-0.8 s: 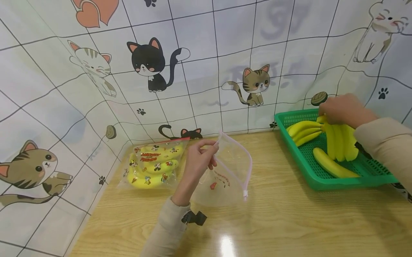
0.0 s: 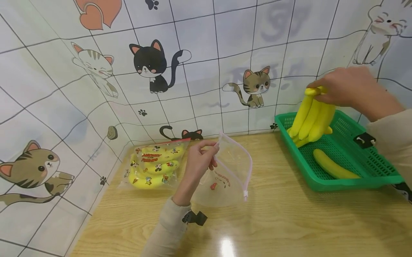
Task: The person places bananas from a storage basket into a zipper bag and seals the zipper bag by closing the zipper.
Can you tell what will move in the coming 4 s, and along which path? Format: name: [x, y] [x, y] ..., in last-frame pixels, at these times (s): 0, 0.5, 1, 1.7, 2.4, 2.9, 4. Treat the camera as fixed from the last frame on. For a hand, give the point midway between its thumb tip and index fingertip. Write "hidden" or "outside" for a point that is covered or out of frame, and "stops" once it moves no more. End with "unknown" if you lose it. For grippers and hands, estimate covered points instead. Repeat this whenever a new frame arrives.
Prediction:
banana bunch with yellow stem: [312, 116] [286, 117] [267, 119] [251, 128] [242, 139] [235, 144] [230, 157]
right hand: [318, 95] [290, 95] [276, 97] [269, 107] [261, 120] [252, 127] [239, 143]

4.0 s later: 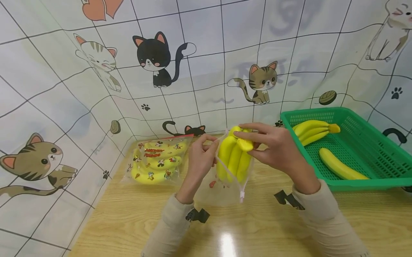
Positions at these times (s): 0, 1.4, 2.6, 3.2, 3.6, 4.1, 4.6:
banana bunch with yellow stem: [234, 155] [226, 171] [226, 168] [224, 169] [222, 169] [220, 172] [218, 172]
right hand: [244, 141] [231, 154] [236, 151] [233, 153] [231, 156] stops

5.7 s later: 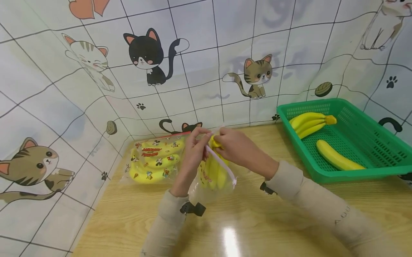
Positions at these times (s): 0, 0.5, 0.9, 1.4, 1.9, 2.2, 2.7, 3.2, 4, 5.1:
clear zipper bag with pink zip: [216, 172] [214, 171] [212, 171] [212, 172] [213, 173] [213, 173] [214, 172] [212, 172] [215, 168] [218, 164]
banana bunch with yellow stem: [214, 166] [212, 169] [208, 171] [205, 175] [205, 176] [205, 176] [206, 174] [206, 175] [206, 170] [207, 169]
left hand: [214, 134] [208, 132] [209, 132] [211, 133] [212, 134] [210, 133] [211, 134] [211, 133] [206, 132] [208, 132]
right hand: [219, 147] [216, 146] [217, 148] [213, 150] [218, 153] [217, 153] [215, 150] [214, 153] [222, 140] [287, 108]

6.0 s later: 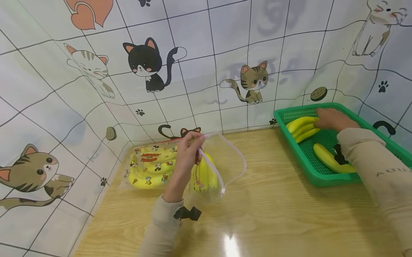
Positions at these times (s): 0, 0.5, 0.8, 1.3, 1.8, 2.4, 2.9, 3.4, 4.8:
banana bunch with brown stem: hidden hidden hidden [313, 126] [314, 115] [295, 105] [269, 109] [247, 120] [222, 143]

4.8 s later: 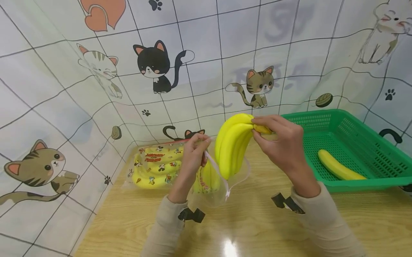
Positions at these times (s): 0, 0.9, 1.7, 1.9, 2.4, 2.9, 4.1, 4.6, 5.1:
banana bunch with yellow stem: [206, 177] [207, 177] [204, 177] [204, 178] [202, 179] [202, 179] [199, 182] stops
banana bunch with brown stem: [234, 143] [234, 142] [224, 157] [224, 161] [223, 166] [221, 168] [218, 173] stops
right hand: [257, 125] [257, 125] [236, 141] [235, 142] [233, 145] [228, 146] [212, 146] stops

